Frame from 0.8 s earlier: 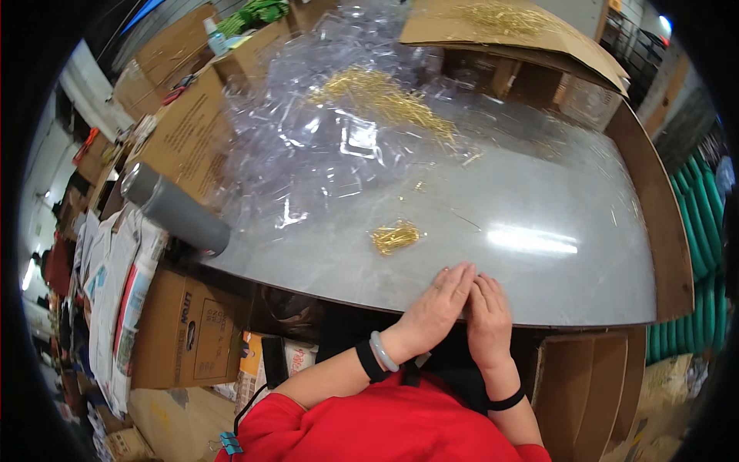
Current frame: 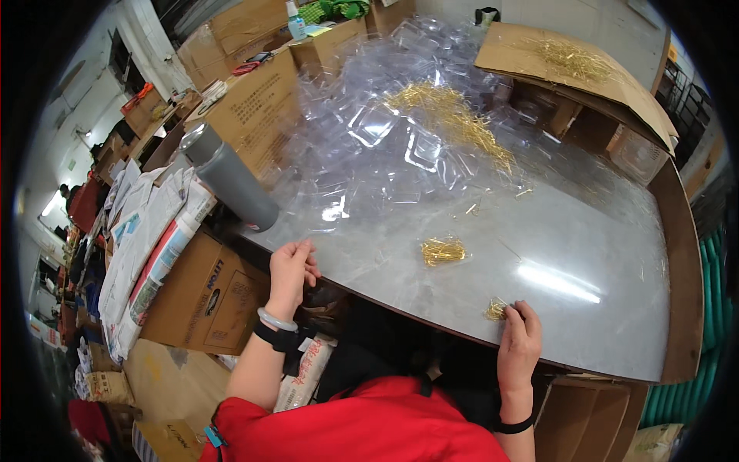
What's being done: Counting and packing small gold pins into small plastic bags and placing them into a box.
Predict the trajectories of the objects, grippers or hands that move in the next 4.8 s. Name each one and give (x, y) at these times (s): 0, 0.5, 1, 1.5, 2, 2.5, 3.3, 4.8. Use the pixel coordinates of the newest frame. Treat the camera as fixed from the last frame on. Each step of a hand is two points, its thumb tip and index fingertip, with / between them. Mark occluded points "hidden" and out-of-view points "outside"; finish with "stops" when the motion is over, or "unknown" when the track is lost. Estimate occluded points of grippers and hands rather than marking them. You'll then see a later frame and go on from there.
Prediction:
small bunch of gold pins: (497, 308) (497, 308) (481, 307) (423, 348) (453, 309) (469, 311) (467, 285) (467, 285)
clear plastic blister tray: hidden hidden (401, 352) (432, 350) (461, 312) (470, 311) (464, 284) (464, 284)
left hand: (308, 239)/(313, 250) (273, 235)/(271, 248) (383, 348)/(381, 351) (414, 356)/(411, 353) (436, 314)/(434, 303) (457, 328)/(464, 299) (448, 325)/(452, 296) (452, 306)/(457, 274)
right hand: (509, 324)/(508, 309) (509, 322)/(508, 311) (496, 321)/(496, 308) (443, 363)/(440, 347) (467, 320)/(467, 307) (463, 338)/(482, 311) (591, 191)/(608, 180) (532, 231)/(536, 210)

